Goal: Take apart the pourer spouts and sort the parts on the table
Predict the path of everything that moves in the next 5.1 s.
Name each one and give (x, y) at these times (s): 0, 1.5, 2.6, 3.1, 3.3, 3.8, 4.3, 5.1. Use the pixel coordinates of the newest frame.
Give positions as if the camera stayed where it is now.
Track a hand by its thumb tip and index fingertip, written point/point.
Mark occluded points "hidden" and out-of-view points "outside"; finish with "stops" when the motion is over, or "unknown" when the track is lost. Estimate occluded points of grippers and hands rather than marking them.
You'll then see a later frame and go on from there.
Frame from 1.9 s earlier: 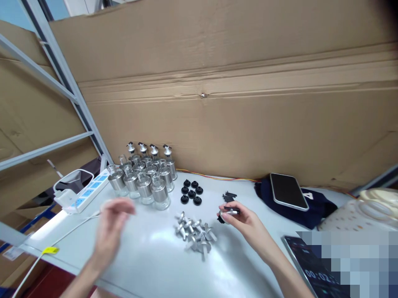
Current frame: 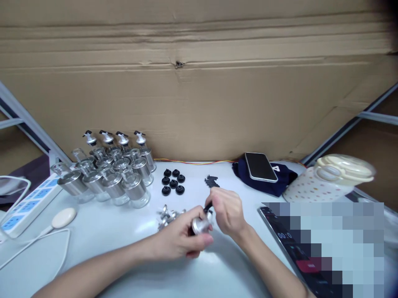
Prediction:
silver pourer spout: (200, 223) (189, 197) (186, 191) (187, 190) (188, 190) (189, 192) (192, 196) (197, 203)
black spout lever: (208, 207) (210, 184) hidden hidden hidden hidden hidden hidden
small black spout cap: hidden (198, 195) (215, 187) (222, 192) (224, 199) (221, 203) (217, 200) hidden
black ribbed stopper: hidden (182, 198) hidden hidden hidden hidden hidden (190, 202)
left hand: (214, 229)/(205, 230) (191, 203)/(190, 194) (188, 193)/(190, 195) (187, 191)/(189, 192) (187, 191)/(190, 192) (188, 192)/(191, 193) (191, 198)/(193, 197) (190, 201)/(189, 203)
right hand: (210, 197)/(205, 213) (213, 187)/(208, 189) (214, 184)/(212, 193) (224, 194)/(222, 195) (229, 200)/(225, 203) (227, 202)/(219, 203) (227, 199)/(214, 198) (197, 202)/(201, 216)

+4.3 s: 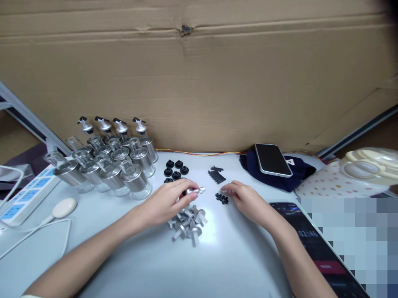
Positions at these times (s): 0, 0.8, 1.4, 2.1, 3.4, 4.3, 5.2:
silver pourer spout: (197, 191) (202, 200) (203, 206) (238, 170) (217, 177) (193, 204) (184, 207)
black ribbed stopper: hidden (195, 198) (203, 203) (173, 167) (175, 171) hidden hidden
left hand: (196, 194)/(198, 193) (195, 197)/(193, 198) (200, 193)/(185, 211) (169, 169)/(174, 163) (168, 172)/(179, 168) (179, 178)/(186, 174) (162, 202)/(172, 178)
right hand: (234, 193)/(220, 192) (204, 199)/(207, 213) (216, 201)/(211, 203) (250, 171)/(243, 182) (225, 178)/(226, 174) (202, 204)/(201, 206) (204, 191)/(201, 194)

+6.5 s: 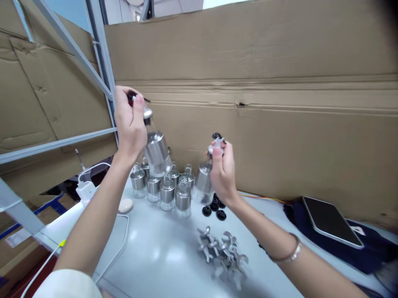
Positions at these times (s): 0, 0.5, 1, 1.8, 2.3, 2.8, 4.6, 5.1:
glass bottle with steel sleeve: (205, 179) (185, 196) stops
steel-sleeved bottle with pourer: (157, 149) (163, 200) (167, 191) stops
steel-sleeved bottle with pourer: (167, 161) (167, 161) (167, 161) (169, 162) (148, 149) (143, 185) (152, 186) (152, 186)
steel-sleeved bottle with pourer: (155, 159) (155, 159) (155, 159) (151, 158) (109, 148) (131, 174) (138, 176) (141, 178)
silver pourer spout: (216, 147) (188, 175) (184, 177) stops
cluster of open glass bottles: (163, 185) (163, 185) (163, 185) (163, 185) (163, 185) (163, 185) (173, 169) (170, 168)
left hand: (140, 100)/(144, 104) (165, 170)/(168, 172) (164, 161)/(163, 158) (153, 142)/(151, 140) (93, 104)/(93, 109) (129, 149)/(126, 153) (138, 153)/(142, 154) (138, 173)/(128, 166)
right hand: (214, 147)/(210, 146) (188, 176)/(186, 175) (185, 161)/(186, 152) (165, 145)/(165, 141) (149, 106)/(143, 99) (138, 160)/(135, 163) (201, 175)/(202, 170) unknown

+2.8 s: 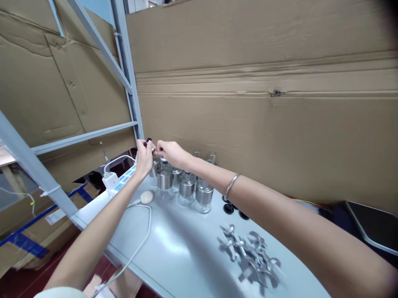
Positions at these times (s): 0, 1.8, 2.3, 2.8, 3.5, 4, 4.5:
glass bottle with steel sleeve: (205, 193) (205, 193) (205, 193) (205, 193) (253, 203) outside outside
steel-sleeved bottle with pourer: (153, 166) (157, 169) (161, 171) stops
silver pourer spout: (208, 172) (208, 172) (208, 172) (208, 172) (271, 168) outside outside
black spout lever: hidden hidden hidden hidden (277, 155) outside outside
cluster of open glass bottles: (181, 174) (193, 163) (191, 161) (192, 161) (195, 163) stops
left hand: (151, 141)/(148, 145) (158, 146)/(160, 147) (160, 166)/(149, 158) (159, 164)/(148, 155) (286, 188)/(259, 156) outside/(379, 294) outside
right hand: (160, 152)/(158, 155) (225, 170)/(224, 166) unknown

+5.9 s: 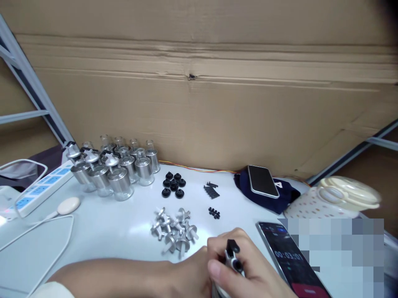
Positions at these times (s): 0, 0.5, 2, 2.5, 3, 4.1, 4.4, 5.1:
silver pourer spout: (233, 263) (256, 239) (201, 199) (197, 193) (196, 204) (201, 213) (204, 215) (191, 195)
black spout lever: (236, 262) hidden (204, 189) (206, 192) (203, 200) (205, 204) (209, 205) (219, 199)
right hand: (206, 266)/(211, 279) (256, 217)/(244, 232) (207, 190)/(205, 185) (204, 194)/(202, 190) (201, 201)/(199, 190) (205, 206)/(199, 204) (213, 199)/(205, 212) (222, 191)/(222, 192)

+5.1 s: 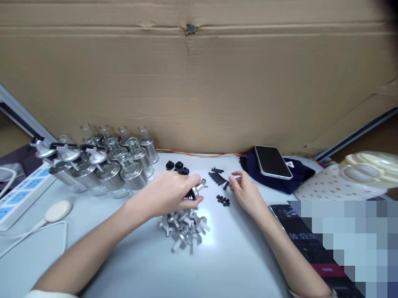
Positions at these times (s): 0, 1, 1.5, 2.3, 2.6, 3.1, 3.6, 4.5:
silver pourer spout: (198, 189) (196, 190) (199, 192) (199, 195) (202, 192) (204, 195) (213, 192) (206, 195)
black spout lever: (226, 185) (220, 174) hidden hidden hidden hidden hidden hidden
left hand: (198, 195)/(190, 190) (195, 202)/(189, 194) (196, 205)/(190, 197) (197, 206)/(192, 199) (201, 203)/(198, 193) (206, 205)/(204, 198) (204, 192)/(208, 189) (209, 201)/(207, 200)
right hand: (230, 178)/(229, 178) (224, 178)/(218, 171) (212, 171)/(206, 166) (223, 181)/(210, 174) (215, 189)/(208, 183) (212, 193)/(209, 200) (221, 190)/(229, 210) (219, 195)/(217, 206)

